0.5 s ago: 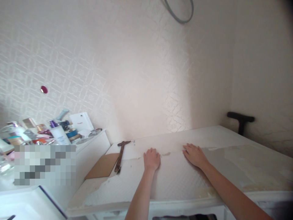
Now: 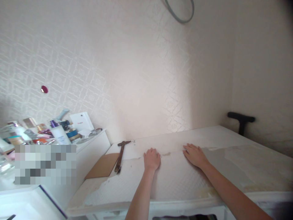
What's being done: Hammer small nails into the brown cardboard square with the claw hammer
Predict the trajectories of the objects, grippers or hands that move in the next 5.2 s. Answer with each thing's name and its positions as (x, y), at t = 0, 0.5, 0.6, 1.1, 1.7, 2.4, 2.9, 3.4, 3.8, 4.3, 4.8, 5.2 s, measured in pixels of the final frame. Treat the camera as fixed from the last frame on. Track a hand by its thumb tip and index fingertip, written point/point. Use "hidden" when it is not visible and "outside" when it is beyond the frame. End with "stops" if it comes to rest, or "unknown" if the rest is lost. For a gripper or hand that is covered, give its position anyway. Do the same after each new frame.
brown cardboard square: (103, 166) (103, 166) (103, 166) (103, 166) (103, 166) (103, 166) (104, 164) (104, 162) (129, 145) (169, 148) (168, 151) (170, 151)
left hand: (157, 153)/(156, 151) (157, 153)/(156, 151) (157, 153)/(156, 151) (157, 153)/(156, 151) (158, 154)/(156, 151) (112, 165)/(110, 160) (116, 164)/(119, 158) (111, 165)/(116, 158) (130, 155)/(136, 148) (167, 162)/(176, 153) (162, 150)/(158, 147) (160, 149)/(157, 149)

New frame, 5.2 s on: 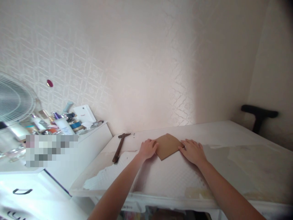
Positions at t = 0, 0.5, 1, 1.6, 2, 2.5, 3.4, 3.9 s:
brown cardboard square: (167, 146) (176, 149) (176, 151) (173, 153) stops
dark wooden-handled hammer: (119, 147) (119, 147) (119, 147) (120, 145) (119, 145) (144, 137) (178, 136) (179, 138)
left hand: (157, 143)/(156, 142) (164, 150)/(162, 151) (161, 152)/(162, 153) (120, 149)/(118, 149) (118, 148)/(116, 150) (144, 139)/(142, 140) (179, 139)/(175, 140) (181, 141)/(177, 141)
right hand: (180, 147)/(181, 142) (186, 144)/(186, 139) (184, 145)/(183, 140) (178, 147)/(177, 141) (179, 146)/(177, 142) (185, 142)/(183, 138) (193, 139)/(190, 133) (193, 139)/(190, 134)

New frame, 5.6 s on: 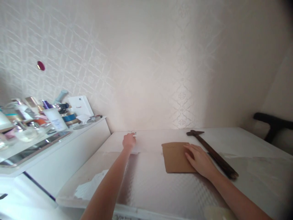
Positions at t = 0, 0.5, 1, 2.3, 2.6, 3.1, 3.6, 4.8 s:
dark wooden-handled hammer: (211, 152) (211, 152) (211, 152) (211, 147) (217, 146) (194, 143) stops
small metal nail: hidden hidden (162, 135) (169, 144) (168, 144) hidden hidden (169, 146)
left hand: (133, 137)/(135, 135) (135, 137)/(136, 137) (161, 136)/(161, 137) (167, 146)/(169, 147) (167, 144)/(169, 146) (163, 142)/(166, 140) stops
right hand: (188, 153)/(184, 147) (188, 154)/(185, 150) (188, 153)/(185, 149) (206, 144)/(204, 139) (208, 141)/(206, 133) (192, 144)/(181, 137) stops

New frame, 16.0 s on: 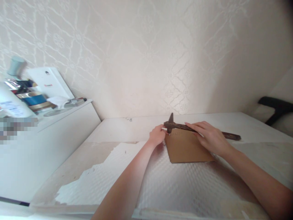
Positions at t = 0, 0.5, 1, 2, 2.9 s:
dark wooden-handled hammer: (201, 131) (202, 131) (200, 131) (217, 135) (217, 138)
right hand: (196, 131)/(185, 124) (196, 132)/(185, 124) (196, 132)/(185, 124) (205, 129)/(201, 126) (182, 135)/(178, 132)

